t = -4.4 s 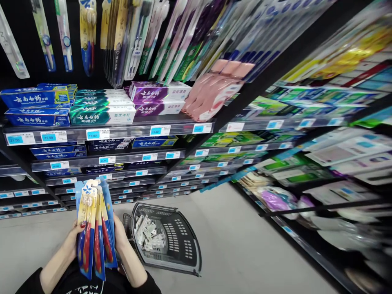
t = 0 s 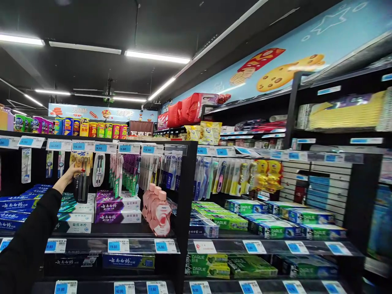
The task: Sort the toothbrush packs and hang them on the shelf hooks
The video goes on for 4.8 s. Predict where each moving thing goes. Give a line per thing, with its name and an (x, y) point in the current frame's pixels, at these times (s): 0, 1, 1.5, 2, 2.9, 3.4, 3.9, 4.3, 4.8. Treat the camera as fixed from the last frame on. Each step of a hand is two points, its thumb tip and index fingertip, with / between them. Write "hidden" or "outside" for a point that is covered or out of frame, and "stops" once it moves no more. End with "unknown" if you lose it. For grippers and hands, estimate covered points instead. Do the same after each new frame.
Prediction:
bunch of black and yellow toothbrush packs: (81, 176) (72, 189) (64, 203) outside outside outside outside outside outside

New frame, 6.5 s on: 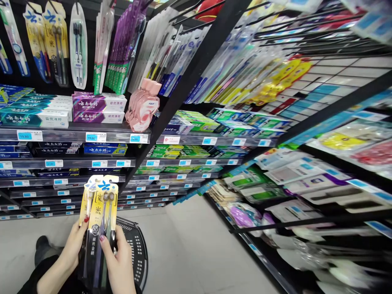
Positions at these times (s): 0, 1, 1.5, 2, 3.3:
bunch of black and yellow toothbrush packs: (97, 233) (82, 236) (81, 236) (84, 238) (88, 232)
black and yellow toothbrush pack: (108, 231) (130, 228) (153, 246) (107, 232) (132, 234)
left hand: (89, 216)/(92, 214) (78, 223)/(79, 214) (79, 225)/(81, 213) (83, 229)/(87, 227) (84, 215)/(87, 210)
right hand: (103, 235)/(104, 226) (132, 232)/(134, 235) (143, 237)/(140, 241) (109, 232)/(108, 236) (123, 226)/(111, 231)

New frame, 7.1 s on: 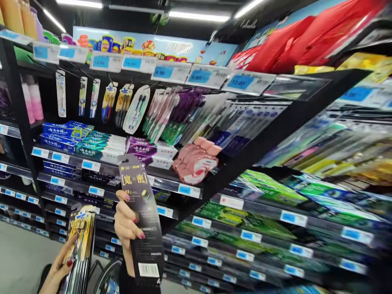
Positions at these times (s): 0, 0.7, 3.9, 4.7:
bunch of black and yellow toothbrush packs: (80, 253) (111, 284) hidden (107, 271)
black and yellow toothbrush pack: (141, 220) (98, 255) hidden hidden
black and yellow toothbrush pack: (123, 106) (123, 106) (125, 108) (184, 285)
left hand: (72, 256)/(77, 241) (107, 277)/(107, 258) unknown
right hand: (135, 195)/(126, 197) (117, 259)/(115, 255) (123, 120)/(126, 110) (173, 257)/(165, 247)

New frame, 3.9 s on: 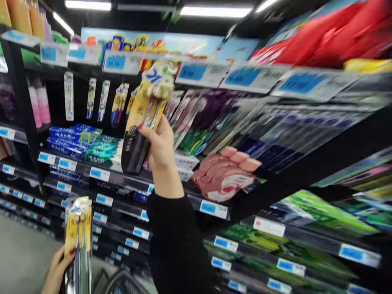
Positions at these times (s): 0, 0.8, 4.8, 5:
bunch of black and yellow toothbrush packs: hidden outside hidden (78, 270)
black and yellow toothbrush pack: (146, 118) outside hidden (73, 272)
black and yellow toothbrush pack: hidden (156, 116) (142, 177) (147, 249)
right hand: (139, 130)/(143, 118) outside/(189, 289) (148, 176)/(145, 161) (154, 257)/(151, 231)

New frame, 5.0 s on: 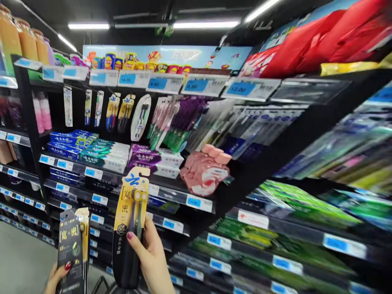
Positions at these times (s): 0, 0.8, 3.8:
bunch of black and yellow toothbrush packs: (75, 255) outside outside
black and yellow toothbrush pack: (70, 255) outside hidden
black and yellow toothbrush pack: (130, 229) outside outside
left hand: (68, 258)/(72, 258) (93, 285)/(91, 283) (96, 277)/(100, 280)
right hand: (130, 227)/(131, 211) outside outside/(123, 284)

